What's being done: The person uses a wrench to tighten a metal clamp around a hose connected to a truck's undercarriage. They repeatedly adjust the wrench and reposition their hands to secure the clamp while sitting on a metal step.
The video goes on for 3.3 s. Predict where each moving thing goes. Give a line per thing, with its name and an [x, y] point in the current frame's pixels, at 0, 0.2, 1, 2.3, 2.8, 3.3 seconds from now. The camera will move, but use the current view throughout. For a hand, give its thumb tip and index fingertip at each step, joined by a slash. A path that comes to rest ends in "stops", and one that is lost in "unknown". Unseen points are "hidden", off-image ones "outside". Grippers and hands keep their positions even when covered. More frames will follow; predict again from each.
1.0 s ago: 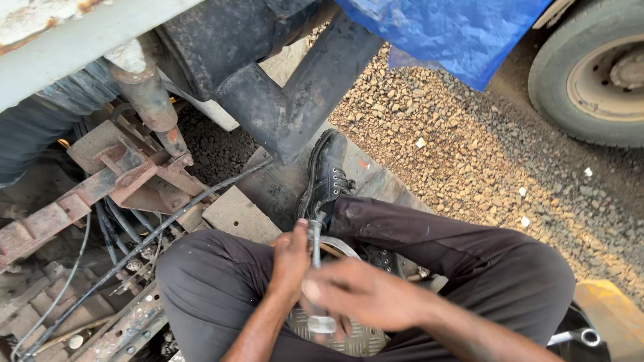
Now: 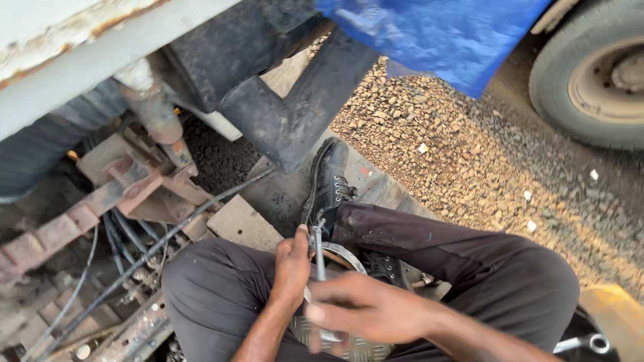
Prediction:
silver wrench: [321, 274] [346, 252] [333, 270] [370, 237] [296, 285] [380, 234]
metal ring clamp: [340, 263] [333, 276] [335, 273] [339, 294] [329, 332] [345, 303]
left hand: [303, 227]/[313, 254] [299, 226]/[310, 254] [308, 230]/[314, 257] [315, 239]/[323, 259] [330, 249]/[338, 268] [326, 242]/[329, 266]
right hand: [320, 308]/[323, 329] [389, 282]/[378, 278] [327, 305]/[331, 318] [404, 226]/[393, 228] [318, 287]/[306, 291] [414, 230]/[405, 223]

